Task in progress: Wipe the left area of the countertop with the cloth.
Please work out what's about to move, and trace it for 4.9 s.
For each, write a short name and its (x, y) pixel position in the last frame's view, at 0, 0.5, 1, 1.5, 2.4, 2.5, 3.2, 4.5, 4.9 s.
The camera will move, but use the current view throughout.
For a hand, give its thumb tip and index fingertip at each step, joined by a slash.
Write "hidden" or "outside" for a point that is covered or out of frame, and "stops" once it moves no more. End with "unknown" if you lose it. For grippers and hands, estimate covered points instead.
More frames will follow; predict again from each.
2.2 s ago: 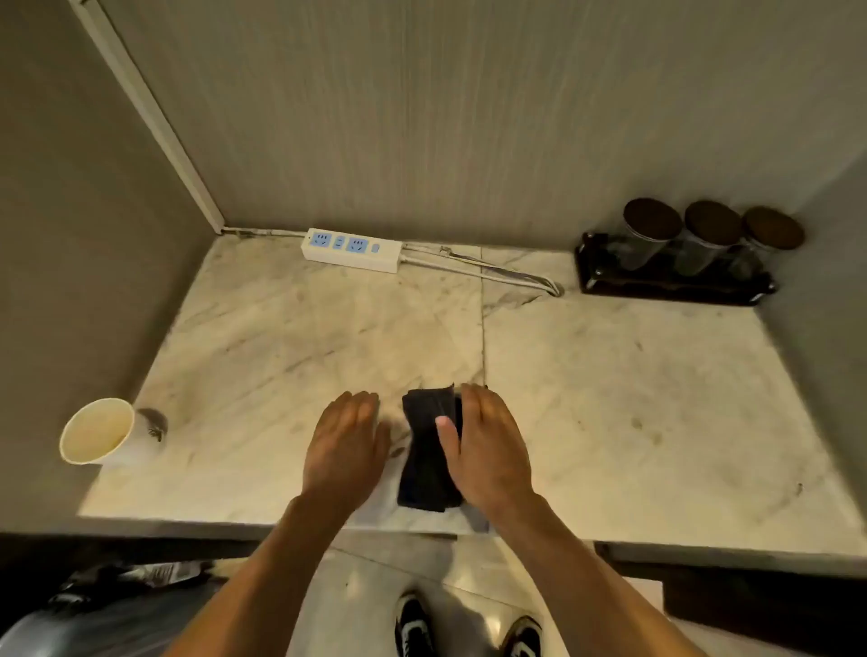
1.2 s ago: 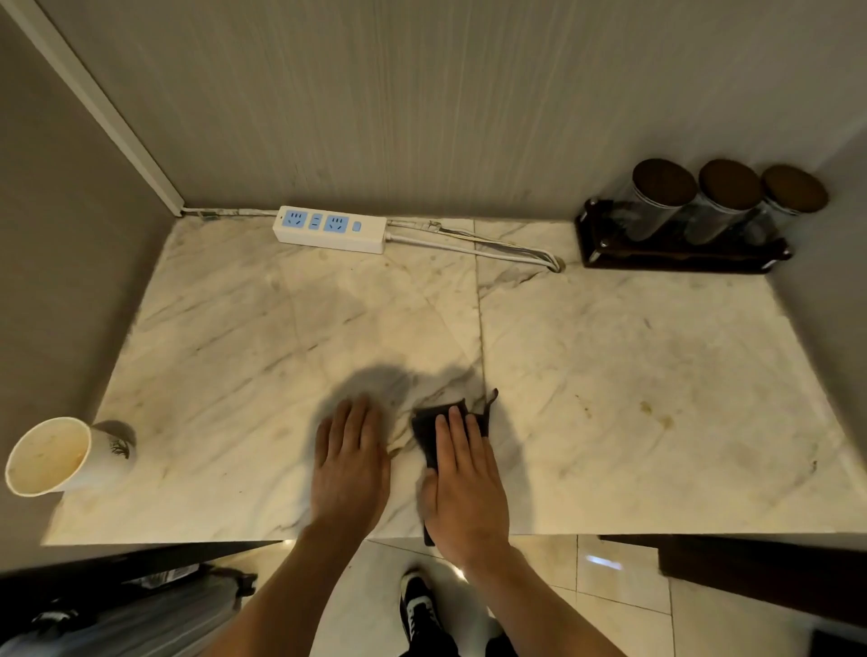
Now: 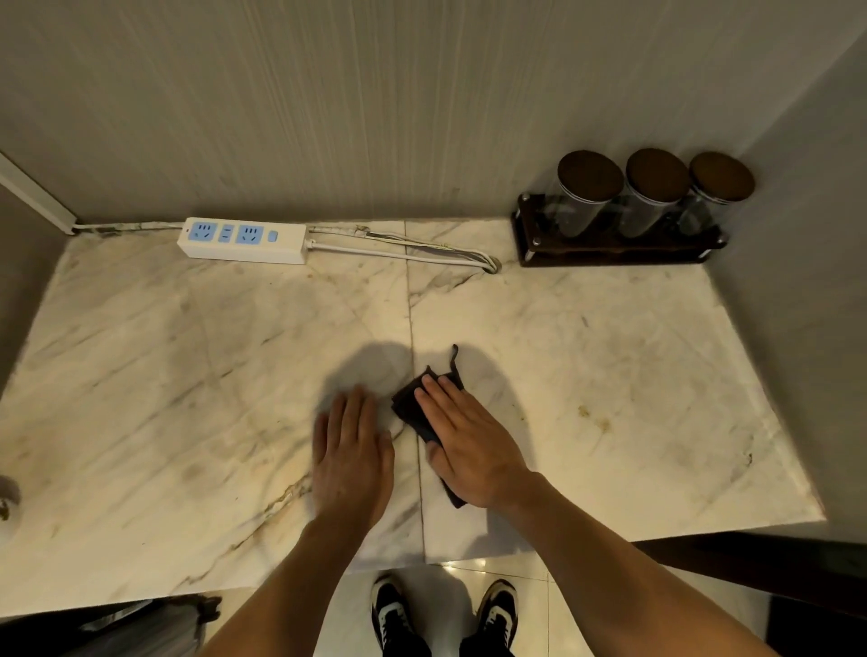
dark folded cloth: (442, 433) (443, 358) (461, 315) (482, 347) (504, 466) (505, 476) (538, 489) (529, 327) (544, 323)
left hand: (382, 430)/(364, 398) (384, 435)/(367, 398) (385, 432)/(367, 396) (385, 433)/(365, 396) (390, 433)/(369, 391) (390, 431)/(370, 390) (459, 418)/(442, 387) stops
right hand: (430, 437)/(424, 387) (429, 355)/(432, 315) (445, 303)/(466, 270) (471, 338)/(502, 307) (492, 456)/(525, 425) (492, 466)/(522, 432) (532, 499)/(517, 444) (516, 318)/(524, 278) (530, 312)/(555, 281)

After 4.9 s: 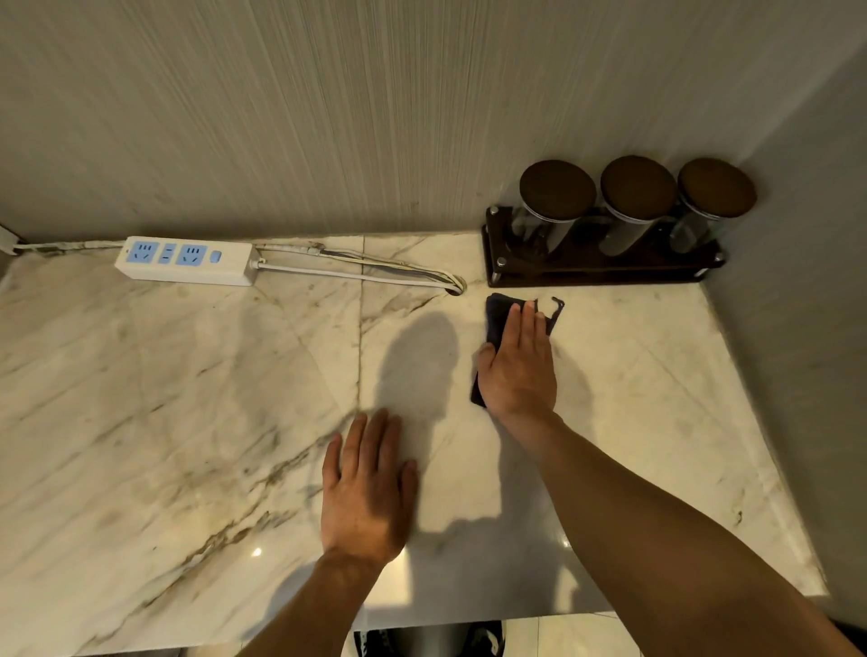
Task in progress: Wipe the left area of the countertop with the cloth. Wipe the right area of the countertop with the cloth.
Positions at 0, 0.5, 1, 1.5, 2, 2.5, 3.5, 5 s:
dark folded cloth: (508, 352) (522, 391) (534, 473) (552, 541) (574, 551) (573, 476) (573, 349) (632, 517)
left hand: (407, 465)/(392, 423) (408, 462)/(391, 424) (410, 460)/(391, 419) (409, 464)/(392, 427) (483, 459)/(465, 422) (487, 454)/(464, 416) (484, 457)/(465, 418) (496, 458)/(473, 413)
right hand: (493, 340)/(522, 305) (505, 378)/(549, 348) (516, 463)/(560, 430) (526, 535)/(554, 481) (561, 561)/(552, 494) (563, 484)/(544, 429) (554, 336)/(574, 296) (598, 507)/(643, 452)

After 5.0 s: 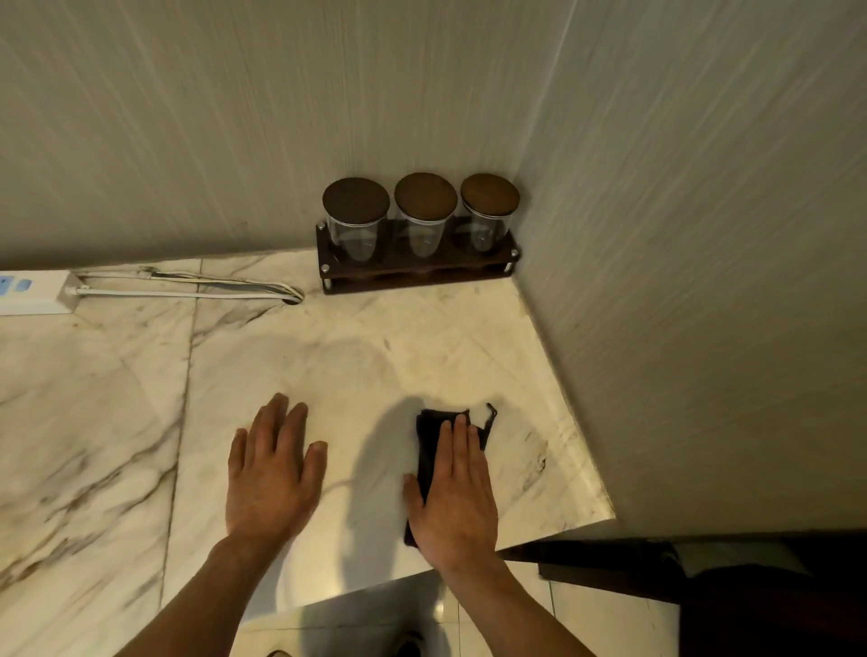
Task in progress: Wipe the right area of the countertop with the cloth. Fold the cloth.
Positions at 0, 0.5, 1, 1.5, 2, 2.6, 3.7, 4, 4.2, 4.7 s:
dark folded cloth: (442, 477) (464, 495) (467, 446) (447, 367) (448, 325) (472, 334) (531, 438) (547, 476) (553, 491) (494, 574)
left hand: (315, 443)/(299, 407) (382, 432)/(363, 401) (384, 430)/(361, 399) (383, 435)/(361, 402) (384, 436)/(362, 401) (385, 436)/(361, 402) (385, 430)/(364, 397) (369, 434)/(353, 398) (344, 468)/(332, 432) (304, 565)/(296, 510)
right hand: (410, 473)/(452, 419) (457, 513)/(440, 449) (460, 458)/(435, 403) (435, 375)/(423, 325) (431, 320)/(449, 281) (459, 329)/(493, 300) (518, 438)/(560, 411) (536, 475)/(580, 451) (539, 494)/(584, 468) (482, 567)/(520, 517)

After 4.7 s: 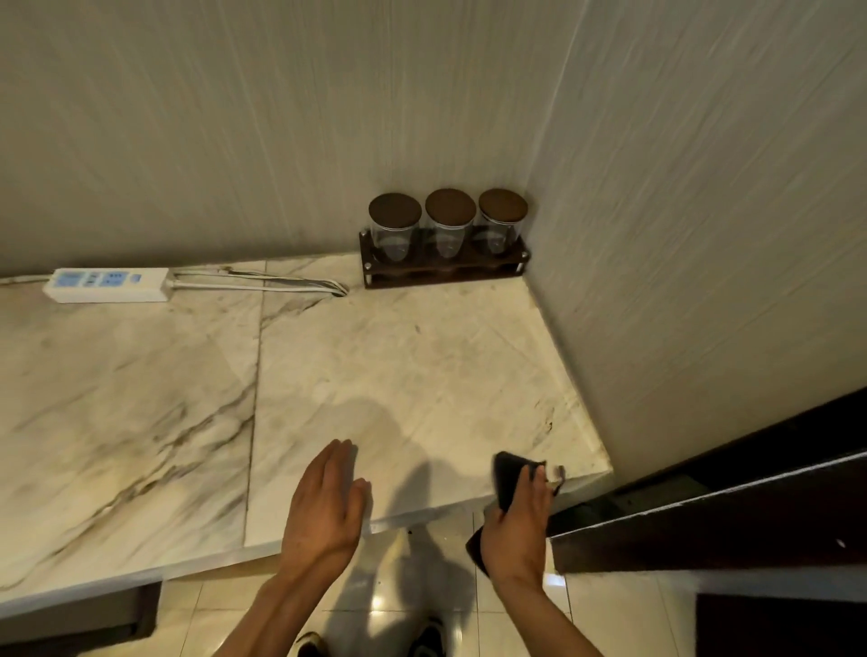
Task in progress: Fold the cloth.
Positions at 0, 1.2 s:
dark folded cloth: (509, 509) (179, 527)
left hand: (362, 479)/(352, 446) (114, 528)/(132, 504)
right hand: (499, 504)/(531, 465) (238, 489)/(223, 492)

